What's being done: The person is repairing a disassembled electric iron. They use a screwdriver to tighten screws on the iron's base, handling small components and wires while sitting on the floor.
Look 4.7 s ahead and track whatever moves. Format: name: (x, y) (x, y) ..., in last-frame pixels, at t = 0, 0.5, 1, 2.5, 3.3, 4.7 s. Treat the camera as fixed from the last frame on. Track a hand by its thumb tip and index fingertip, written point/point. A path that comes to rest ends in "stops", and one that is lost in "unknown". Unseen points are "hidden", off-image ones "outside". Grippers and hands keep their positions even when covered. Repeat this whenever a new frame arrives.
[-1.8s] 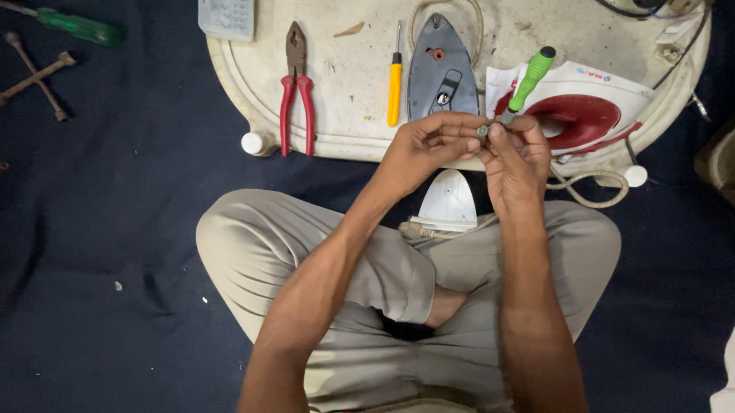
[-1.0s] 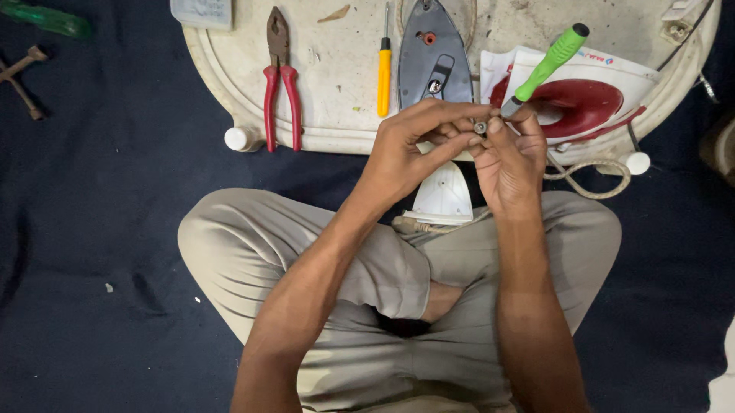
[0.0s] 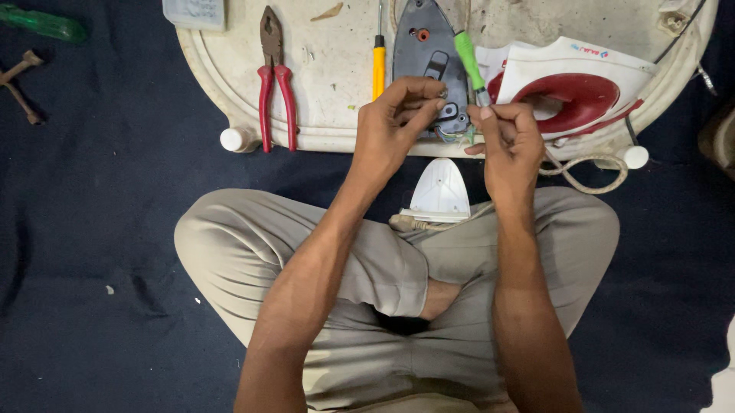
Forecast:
light green screwdriver: (472, 71) (472, 70) (481, 69) (532, 17) outside outside
small metal socket bit: (443, 94) (458, 105) (433, 97) hidden (426, 89) (399, 53)
left hand: (439, 103)/(438, 85) (453, 118)/(451, 73) (432, 104)/(432, 81) (417, 82)/(413, 73) (415, 88)/(411, 81) (400, 69)/(370, 34)
right hand: (487, 112)/(488, 111) (487, 113)/(482, 116) (493, 117)/(483, 113) (489, 66)/(476, 68) (426, 36)/(464, 27) (436, 66)/(484, 51)

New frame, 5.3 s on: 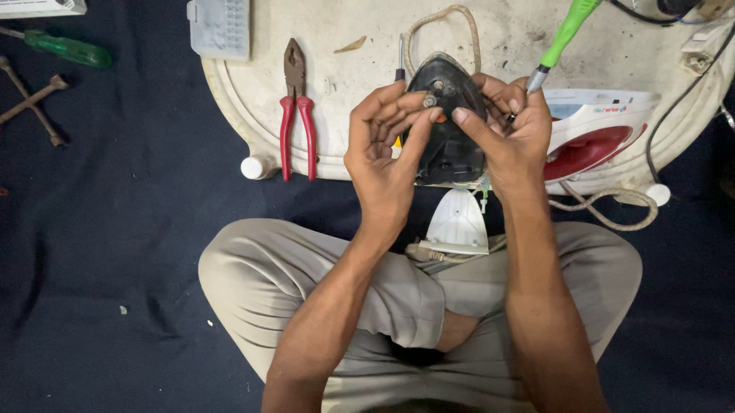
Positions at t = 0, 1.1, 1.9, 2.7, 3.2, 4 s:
light green screwdriver: (557, 48) (549, 42) (510, 38) (409, 113) (430, 153) (454, 169)
dark gray iron base: (446, 122) (445, 113) (447, 103) (457, 131) (456, 132) (455, 123)
small metal socket bit: (430, 101) (412, 91) hidden hidden hidden hidden
left hand: (427, 121)/(398, 86) (415, 109)/(404, 85) (378, 138)/(379, 131) (416, 127)/(398, 97) (438, 153)/(421, 143) (453, 173)/(452, 153)
right hand: (458, 115)/(507, 103) (464, 99)/(503, 93) (464, 94)/(475, 60) (450, 114)/(497, 53) (449, 106)/(482, 53) (452, 103)/(486, 51)

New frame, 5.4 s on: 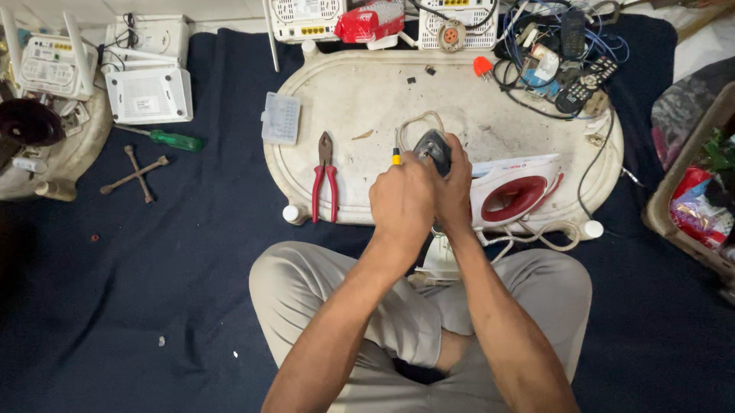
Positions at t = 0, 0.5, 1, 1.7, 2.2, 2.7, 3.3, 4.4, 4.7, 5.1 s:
dark gray iron base: (433, 161) (427, 146) (430, 152) (428, 141) (429, 142) (433, 132) (433, 138) (433, 146) (432, 142) (440, 133)
left hand: (426, 165)/(414, 173) (426, 172)/(421, 164) (423, 151)/(408, 163) (420, 165)/(409, 155) (431, 154)/(422, 159) (449, 133)/(422, 135) (405, 156)/(402, 143) (410, 159)/(407, 156) (413, 152)/(410, 155) (431, 149)/(423, 129)
right hand: (426, 159)/(446, 134) (420, 151)/(437, 131) (425, 152)/(448, 125) (418, 146)/(439, 123) (419, 148)/(441, 122) (409, 152)/(424, 130) (413, 146)/(417, 129) (411, 148)/(450, 123) (408, 144)/(447, 118) (422, 140)/(435, 119)

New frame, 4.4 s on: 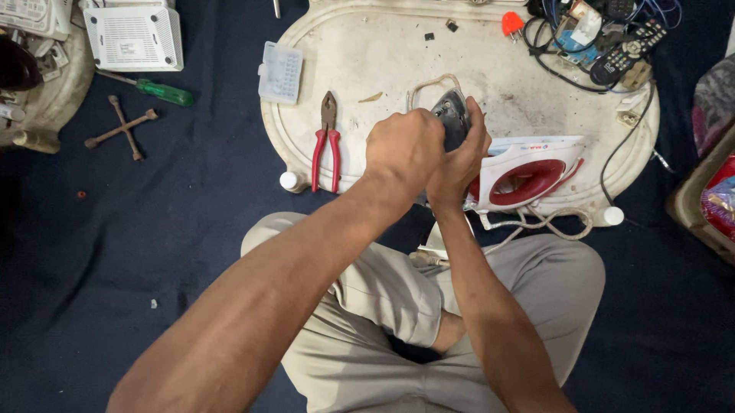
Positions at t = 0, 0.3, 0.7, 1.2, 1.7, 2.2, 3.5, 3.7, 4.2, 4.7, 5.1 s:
light green screwdriver: hidden hidden hidden (424, 151) (431, 145) (437, 140) (430, 128) stops
dark gray iron base: (450, 128) (450, 124) (461, 114) (429, 119) (418, 130) (427, 142) (422, 146) (426, 143) (419, 153) stops
left hand: (423, 142)/(420, 138) (428, 134)/(423, 138) (450, 133)/(443, 108) (458, 134)/(467, 129) (480, 148)/(480, 132) (435, 148)/(449, 118) (434, 129)/(441, 112) (432, 141)/(444, 117) (427, 128)/(420, 88) (422, 130)/(426, 95) (411, 107)/(425, 96)
right hand: (424, 129)/(473, 102) (422, 124)/(471, 96) (439, 120)/(456, 96) (421, 129)/(423, 113) (418, 130)/(423, 113) (417, 131)/(427, 110) (474, 137)/(429, 154) (454, 137)/(408, 149) (443, 135)/(435, 138) (451, 136)/(452, 145) (440, 134)/(436, 138)

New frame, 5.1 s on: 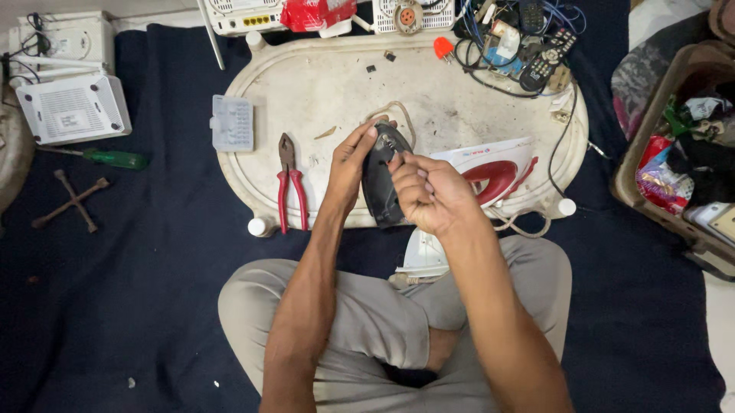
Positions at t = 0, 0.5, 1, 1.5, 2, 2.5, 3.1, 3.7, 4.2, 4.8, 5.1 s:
right hand: (406, 154)/(403, 159) (400, 155)/(398, 169) (392, 152)/(392, 171) (389, 158)/(403, 175) (395, 167)/(409, 173) (409, 150)/(411, 161) (388, 153)/(412, 167) (388, 155)/(424, 148) (411, 155)/(413, 144) (391, 158)/(428, 143) (410, 156)/(416, 148)

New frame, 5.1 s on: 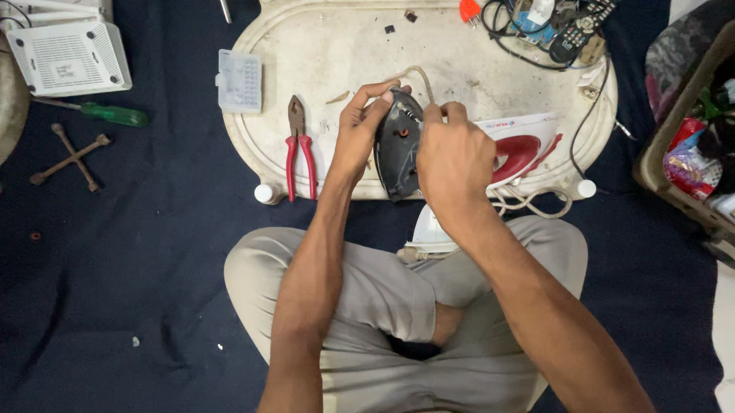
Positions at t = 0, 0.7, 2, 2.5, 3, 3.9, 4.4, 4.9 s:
right hand: (428, 130)/(435, 121) (412, 128)/(434, 127) (410, 139)/(435, 129) (415, 130)/(438, 124) (414, 129)/(436, 127) (414, 131)/(434, 122) (415, 128)/(430, 127) (412, 135)/(428, 128)

